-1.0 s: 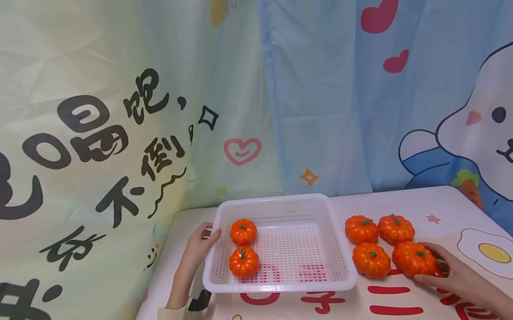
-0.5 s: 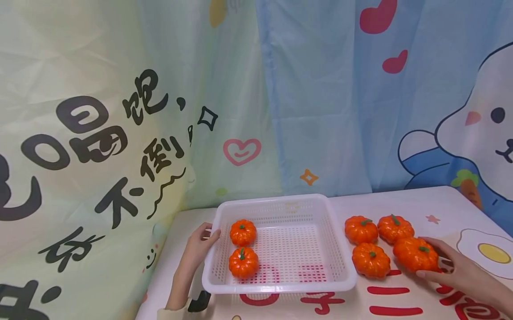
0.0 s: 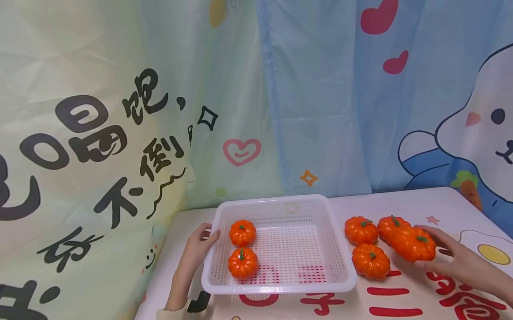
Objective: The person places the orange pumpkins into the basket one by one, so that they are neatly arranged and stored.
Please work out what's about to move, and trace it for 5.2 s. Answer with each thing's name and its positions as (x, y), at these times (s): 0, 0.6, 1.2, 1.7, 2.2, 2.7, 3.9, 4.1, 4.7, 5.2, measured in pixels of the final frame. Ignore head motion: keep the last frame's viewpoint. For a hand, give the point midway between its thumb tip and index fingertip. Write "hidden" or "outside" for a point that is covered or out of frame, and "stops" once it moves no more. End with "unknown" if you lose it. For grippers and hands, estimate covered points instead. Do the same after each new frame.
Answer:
orange pumpkin: (414, 244) (392, 227) (357, 216) (330, 212) (305, 209) (287, 212) (267, 232) stops
right hand: (417, 239) (396, 224) (363, 213) (338, 210) (313, 207) (294, 211) (274, 230) (275, 232) (276, 232) (279, 233)

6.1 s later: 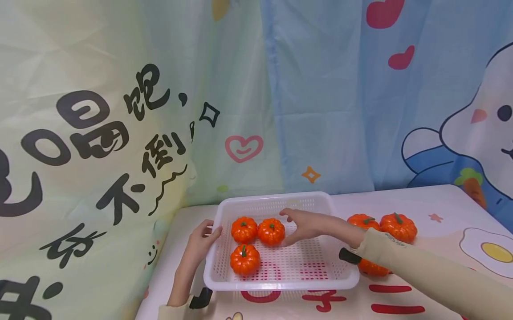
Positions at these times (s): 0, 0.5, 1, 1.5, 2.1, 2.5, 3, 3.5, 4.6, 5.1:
orange pumpkin: (398, 228) (398, 228) (398, 228) (398, 228) (398, 228) (398, 228) (398, 228) (398, 228) (398, 221) (394, 212)
right hand: (286, 227) (295, 221) (314, 216) (343, 208) (390, 202) (404, 211) (404, 221) (402, 226) (402, 220) (399, 212)

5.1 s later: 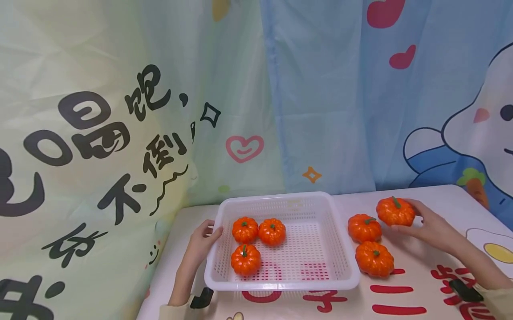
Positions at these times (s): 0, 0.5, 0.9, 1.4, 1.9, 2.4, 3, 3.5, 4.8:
orange pumpkin: (395, 212) (383, 206) (373, 203) (355, 204) (336, 207) (312, 215) (289, 236) (284, 253) (274, 263)
right hand: (400, 212) (387, 205) (378, 203) (360, 203) (343, 206) (317, 214) (294, 236) (286, 251) (283, 259)

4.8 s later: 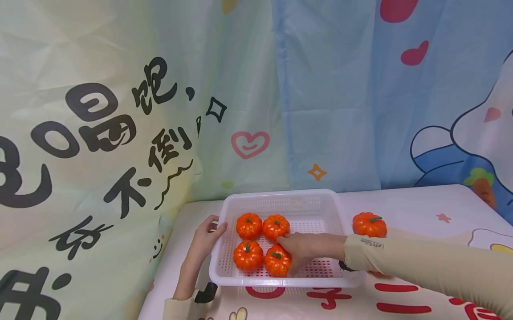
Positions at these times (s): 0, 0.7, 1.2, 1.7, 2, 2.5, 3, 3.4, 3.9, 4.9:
right hand: (287, 256) (284, 246) (295, 233) (319, 221) (337, 218) (364, 207) (377, 211) (383, 219) (392, 239) (387, 252)

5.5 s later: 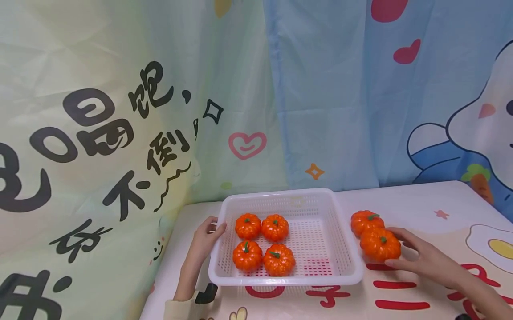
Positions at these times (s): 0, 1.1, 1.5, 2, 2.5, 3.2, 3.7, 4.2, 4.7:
orange pumpkin: (380, 244) (354, 208) (331, 198) (307, 204) (301, 224) (302, 227) stops
right hand: (388, 241) (363, 207) (341, 197) (314, 203) (306, 222) (309, 226) (311, 229) (309, 223) (311, 221)

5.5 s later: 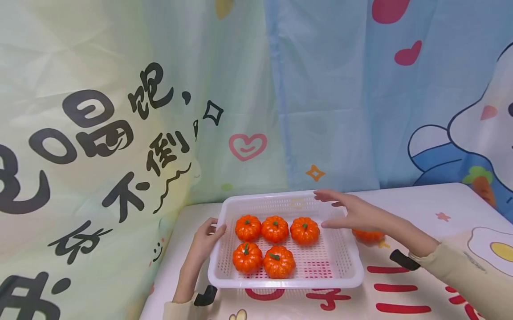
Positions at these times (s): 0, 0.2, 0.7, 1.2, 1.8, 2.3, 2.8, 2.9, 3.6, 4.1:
orange pumpkin: (368, 231) (368, 231) (368, 231) (368, 231) (368, 231) (368, 231) (370, 227) (370, 227) (371, 224) (371, 217)
right hand: (323, 208) (330, 206) (351, 205) (377, 210) (375, 219) (373, 225) (373, 226) (373, 226) (375, 223) (377, 216)

